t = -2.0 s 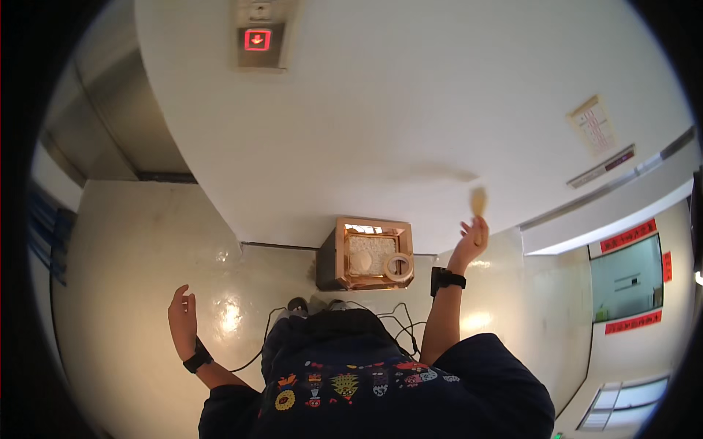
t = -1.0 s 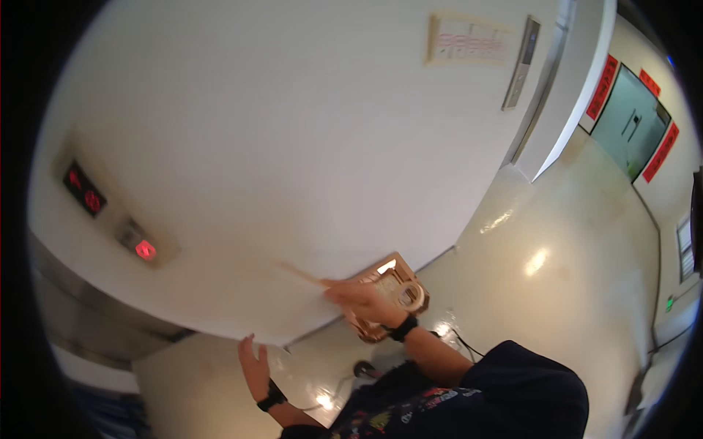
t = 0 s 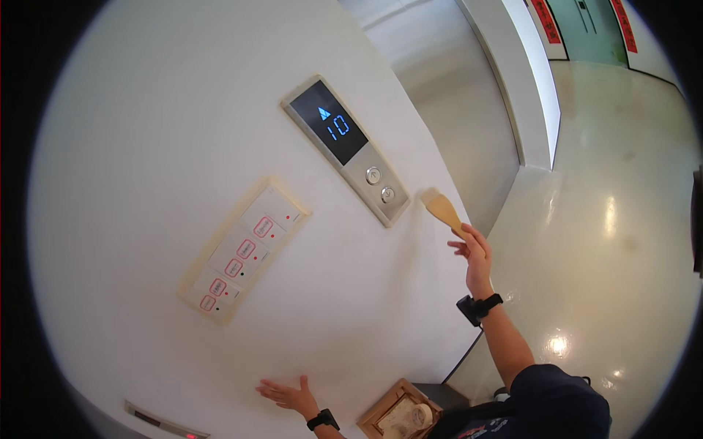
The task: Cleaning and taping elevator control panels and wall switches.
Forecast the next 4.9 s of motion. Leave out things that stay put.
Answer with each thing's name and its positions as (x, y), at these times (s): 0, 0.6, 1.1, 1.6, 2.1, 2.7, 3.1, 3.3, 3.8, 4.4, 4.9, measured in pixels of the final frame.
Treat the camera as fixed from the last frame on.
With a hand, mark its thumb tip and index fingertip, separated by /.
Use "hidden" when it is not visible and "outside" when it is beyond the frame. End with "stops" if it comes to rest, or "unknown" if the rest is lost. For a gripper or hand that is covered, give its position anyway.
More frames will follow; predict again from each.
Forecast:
wooden paint brush: (453, 222) (429, 264) (427, 258) (392, 73) (406, 99) (406, 108) (434, 154) (445, 174) (353, 85) (352, 169) (314, 84)
right hand: (460, 238)/(449, 234) (457, 236)/(447, 237) (456, 229)/(444, 228) (424, 85)/(411, 77) (417, 83)/(411, 88) (433, 106)/(423, 110) (445, 137)/(437, 138) (449, 153)/(442, 155) (377, 85)/(366, 89) (362, 172)/(361, 176) (307, 81)/(311, 88)

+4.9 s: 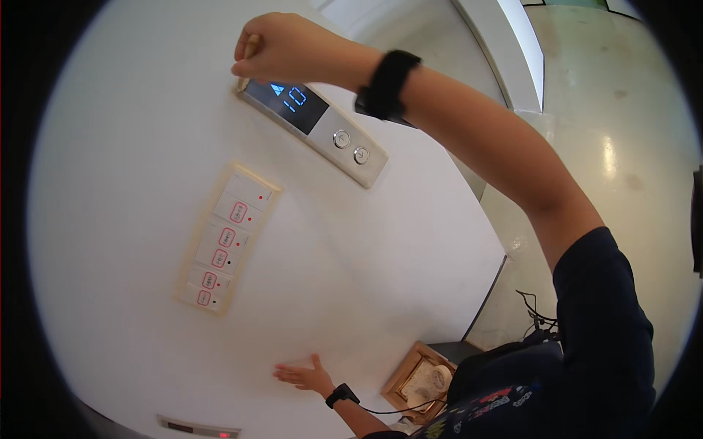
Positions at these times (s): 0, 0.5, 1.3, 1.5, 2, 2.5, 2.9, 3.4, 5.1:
wooden paint brush: (247, 66) (255, 44) (269, 94) (297, 85) (334, 113) (384, 127) (404, 119) (399, 165) (359, 182)
right hand: (238, 65)/(247, 70) (237, 32)/(246, 35) (272, 72)/(271, 79) (296, 74)/(296, 78) (344, 110)/(336, 112) (402, 135)/(390, 133) (415, 145)/(405, 140) (421, 174)/(412, 172) (387, 192)/(383, 194)

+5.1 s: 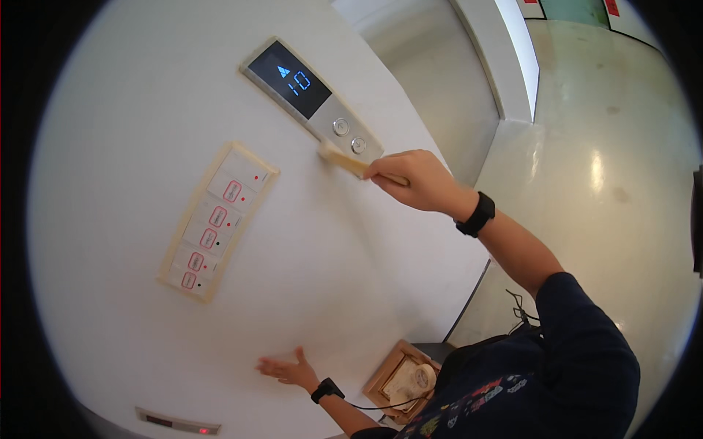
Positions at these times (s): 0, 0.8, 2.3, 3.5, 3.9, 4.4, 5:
wooden paint brush: (358, 168) (321, 117) (238, 123) (306, 160) (277, 236) (271, 281) (251, 319)
left hand: (299, 342)/(259, 357) (300, 341)/(260, 356) (323, 392)/(309, 390) outside outside outside outside
right hand: (385, 180)/(381, 182) (351, 139)/(342, 142) (268, 131)/(268, 134) (345, 154)/(337, 150) (316, 246)/(306, 244) (299, 291)/(287, 294) (260, 329)/(250, 316)

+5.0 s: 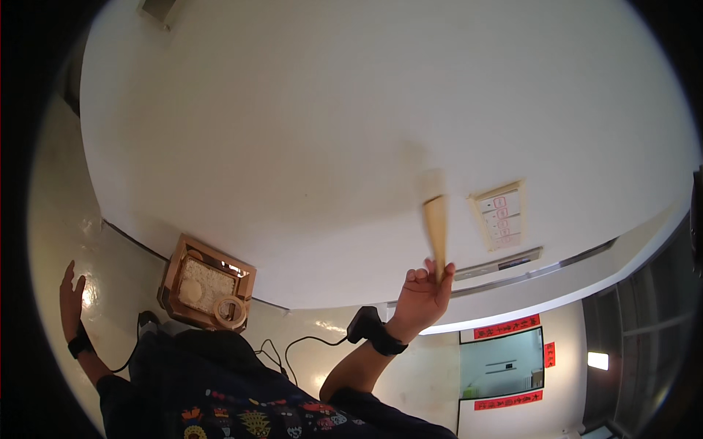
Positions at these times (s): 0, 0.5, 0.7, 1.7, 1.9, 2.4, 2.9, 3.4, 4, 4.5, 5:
wooden paint brush: (438, 236) (512, 240) (480, 243) (539, 234) (533, 242) (531, 265) (541, 266) (505, 273) (501, 276) (464, 276) (480, 261)
right hand: (460, 277)/(461, 260) (504, 268)/(500, 254) (502, 262)/(495, 252) (553, 261)/(546, 251) (549, 257)/(542, 254) (547, 277)/(542, 273) (545, 286)/(542, 277) (515, 288)/(512, 281) (506, 295)/(505, 288) (481, 297)/(480, 286) (481, 290)/(477, 271)

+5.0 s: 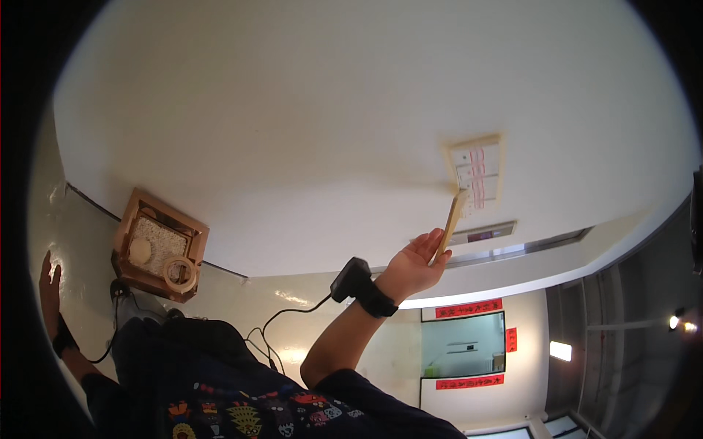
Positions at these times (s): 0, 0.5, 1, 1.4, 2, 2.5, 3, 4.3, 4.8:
wooden paint brush: (451, 223) (434, 202) (457, 238) (446, 246) (434, 261) (380, 255) (283, 269) hidden hidden
left hand: (320, 215)/(340, 211) (407, 232)/(424, 226) (445, 260)/(445, 251) (243, 251)/(234, 228) (142, 261)/(134, 244) (179, 255)/(166, 244) (284, 285)/(297, 261) unknown
right hand: (451, 256)/(447, 234) (449, 257)/(447, 240) (460, 265)/(460, 250) (453, 276)/(451, 264) (431, 275)/(429, 272) (369, 276)/(366, 268) (300, 290)/(293, 281) (352, 273)/(352, 262) (337, 265)/(337, 254)

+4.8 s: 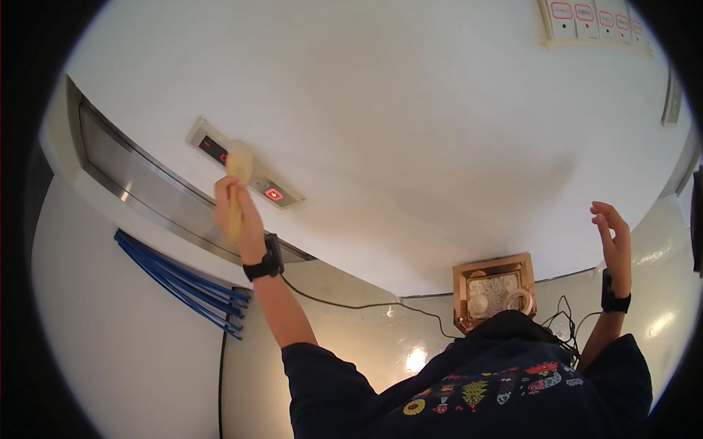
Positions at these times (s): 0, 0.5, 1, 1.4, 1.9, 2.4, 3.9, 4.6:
wooden paint brush: (236, 192) (278, 256) (296, 244) (282, 242) (194, 207) (220, 215) (223, 198) (520, 213)
left hand: (249, 186)/(249, 183) (278, 247)/(279, 245) (290, 243)/(292, 240) (275, 242)/(277, 239) (191, 203)/(189, 196) (208, 207)/(213, 200) (221, 193)/(224, 188) (530, 213)/(527, 202)
right hand: (599, 214)/(595, 202) (602, 241)/(600, 232) (606, 255)/(604, 245) (602, 250)/(599, 240) (597, 239)/(594, 228) (590, 230)/(588, 220) (597, 241)/(595, 231) (539, 261)/(553, 213)

